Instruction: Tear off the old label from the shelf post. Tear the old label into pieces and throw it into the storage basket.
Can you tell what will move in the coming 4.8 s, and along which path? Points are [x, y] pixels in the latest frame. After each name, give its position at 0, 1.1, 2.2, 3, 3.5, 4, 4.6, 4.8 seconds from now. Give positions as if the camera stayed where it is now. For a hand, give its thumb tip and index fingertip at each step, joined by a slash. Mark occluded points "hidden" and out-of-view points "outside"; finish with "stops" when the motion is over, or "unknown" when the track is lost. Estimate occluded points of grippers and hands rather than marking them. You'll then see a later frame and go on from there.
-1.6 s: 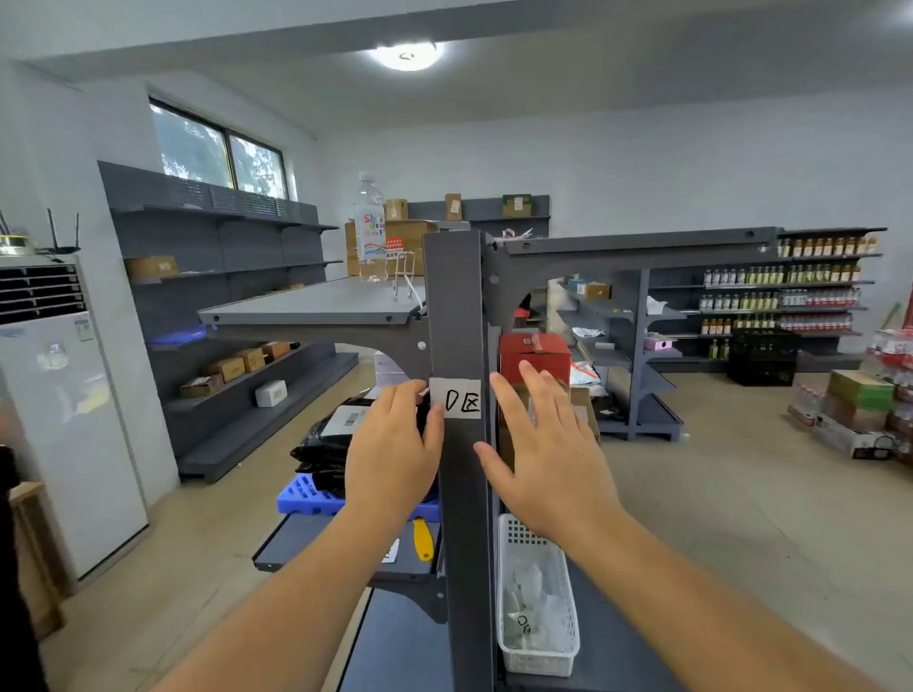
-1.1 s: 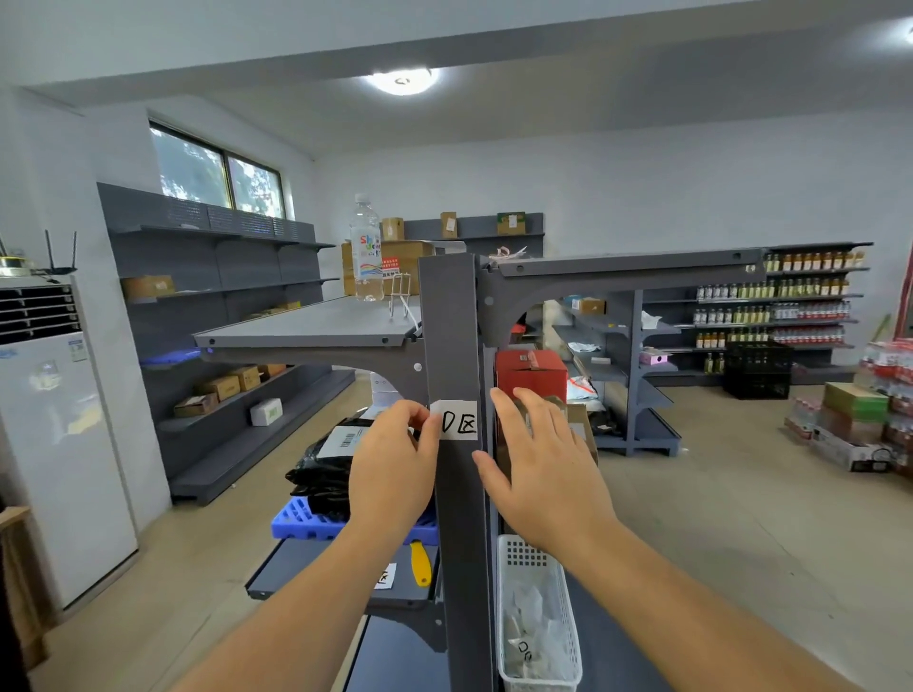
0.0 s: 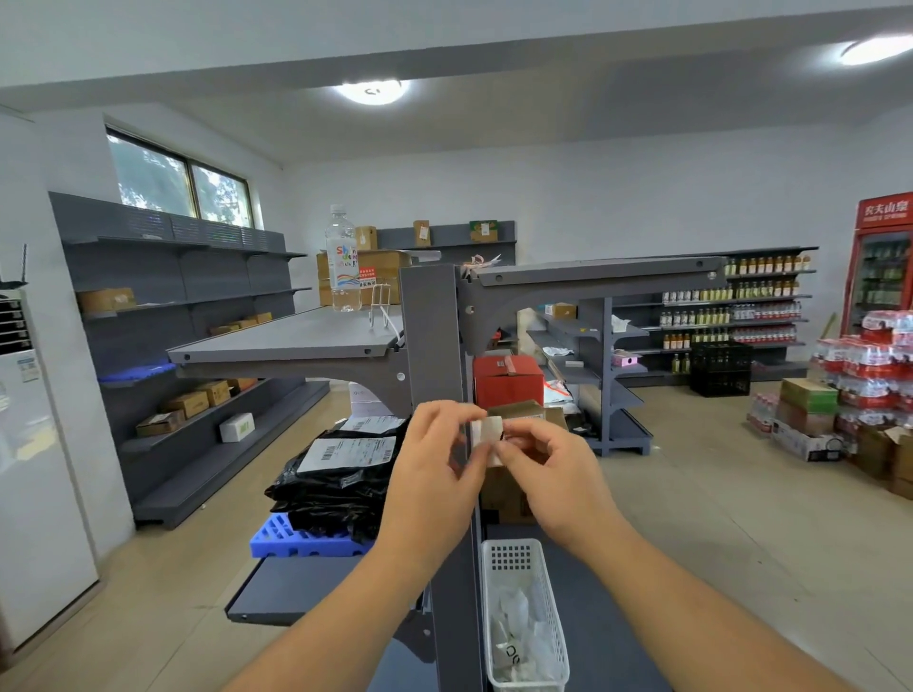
white label marked D区: [486, 434] [515, 453] [528, 508] hidden hidden hidden hidden hidden
white label marked C区: [367, 587] [367, 587] [367, 587] [367, 587] [367, 587] [362, 586] [398, 528] [408, 514]
left hand: [487, 441]/[489, 423] [508, 453]/[520, 442] [509, 485]/[516, 480] [352, 536]/[359, 537] [359, 582]/[348, 571] [353, 582]/[351, 578] [389, 531]/[390, 530] [398, 523]/[398, 518]
right hand: [497, 441]/[487, 430] [520, 449]/[511, 450] [530, 504]/[532, 505] [512, 533]/[504, 536] [500, 515]/[489, 517] [494, 519]/[481, 519] [425, 531]/[415, 537] [412, 528]/[404, 533]

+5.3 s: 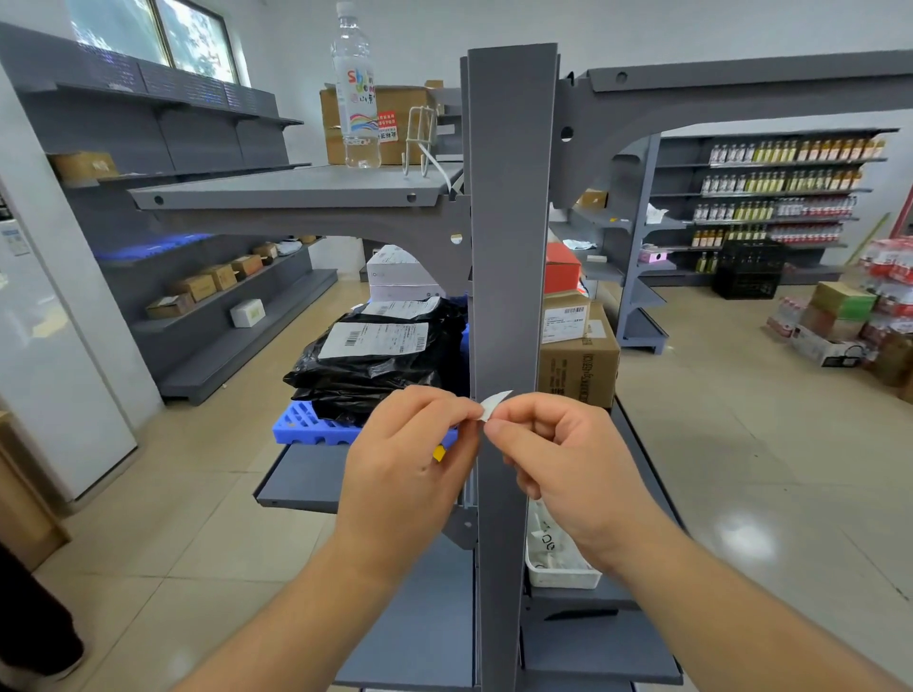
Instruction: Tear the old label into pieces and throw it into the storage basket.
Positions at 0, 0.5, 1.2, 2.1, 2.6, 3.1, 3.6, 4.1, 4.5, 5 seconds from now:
white label marked C区: [492, 405] [495, 406] [498, 410] [534, 419] [546, 423] [559, 421] [575, 422] [615, 439] [722, 469] [831, 506]
white label backing paper: hidden hidden hidden hidden hidden hidden hidden hidden [641, 480] [570, 504]
left hand: [469, 413]/[468, 409] [471, 416]/[472, 411] [476, 423]/[478, 418] [509, 436]/[523, 447] [514, 446]/[530, 455] [529, 454]/[545, 452] [536, 447]/[555, 455] [561, 450]/[579, 464] [617, 504]/[639, 519] [573, 534]/[588, 534]
right hand: [490, 426]/[483, 435] [491, 421]/[482, 434] [502, 432]/[488, 442] [521, 441]/[513, 457] [530, 449]/[523, 462] [545, 447]/[539, 460] [558, 451]/[556, 462] [624, 448]/[635, 457] [723, 467]/[734, 472] [831, 512]/[849, 523]

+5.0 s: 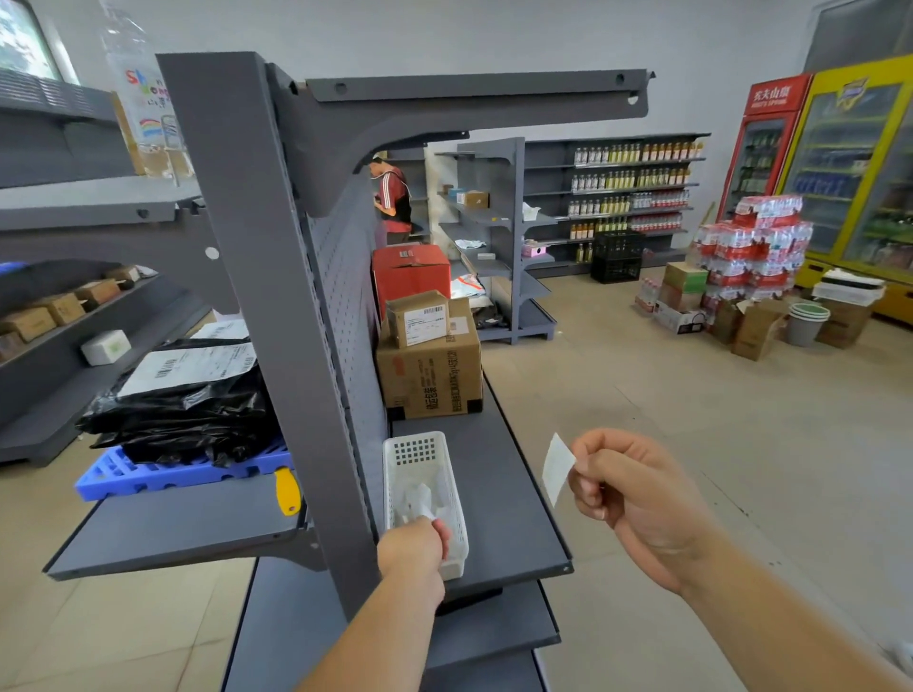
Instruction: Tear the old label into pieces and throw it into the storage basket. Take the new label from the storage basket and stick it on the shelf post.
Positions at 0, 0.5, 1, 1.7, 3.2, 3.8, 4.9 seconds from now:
white label marked C区: [558, 468] [563, 485] [429, 455] [283, 431] [277, 327] stops
left hand: [425, 531]/[435, 529] [434, 520]/[444, 514] [420, 486]/[417, 466] [263, 431]/[272, 425] [249, 329]/[258, 334] [255, 330]/[261, 336] [241, 300]/[250, 318]
right hand: [577, 471]/[582, 479] [581, 486]/[583, 494] [440, 463]/[442, 477] [320, 417]/[311, 414] [305, 316]/[307, 333] [304, 319]/[310, 341] [302, 296]/[315, 308]

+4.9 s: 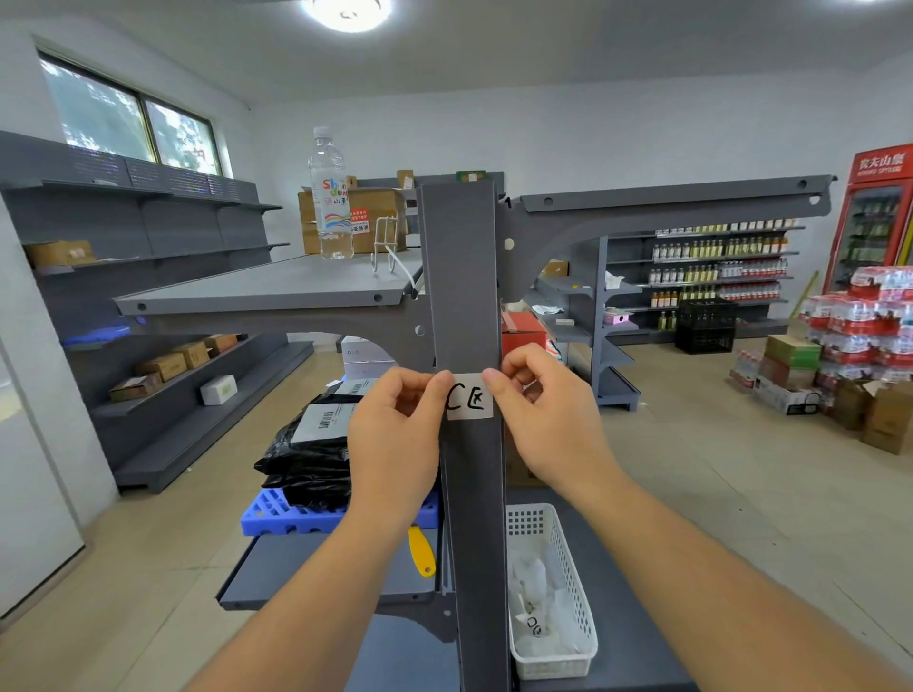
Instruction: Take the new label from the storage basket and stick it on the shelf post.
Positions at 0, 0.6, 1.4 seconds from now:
left hand: [441, 371]/[447, 387] [454, 410]/[448, 394] [445, 396]/[448, 404]
right hand: [491, 370]/[499, 381] [483, 410]/[497, 390] [494, 381]/[499, 396]

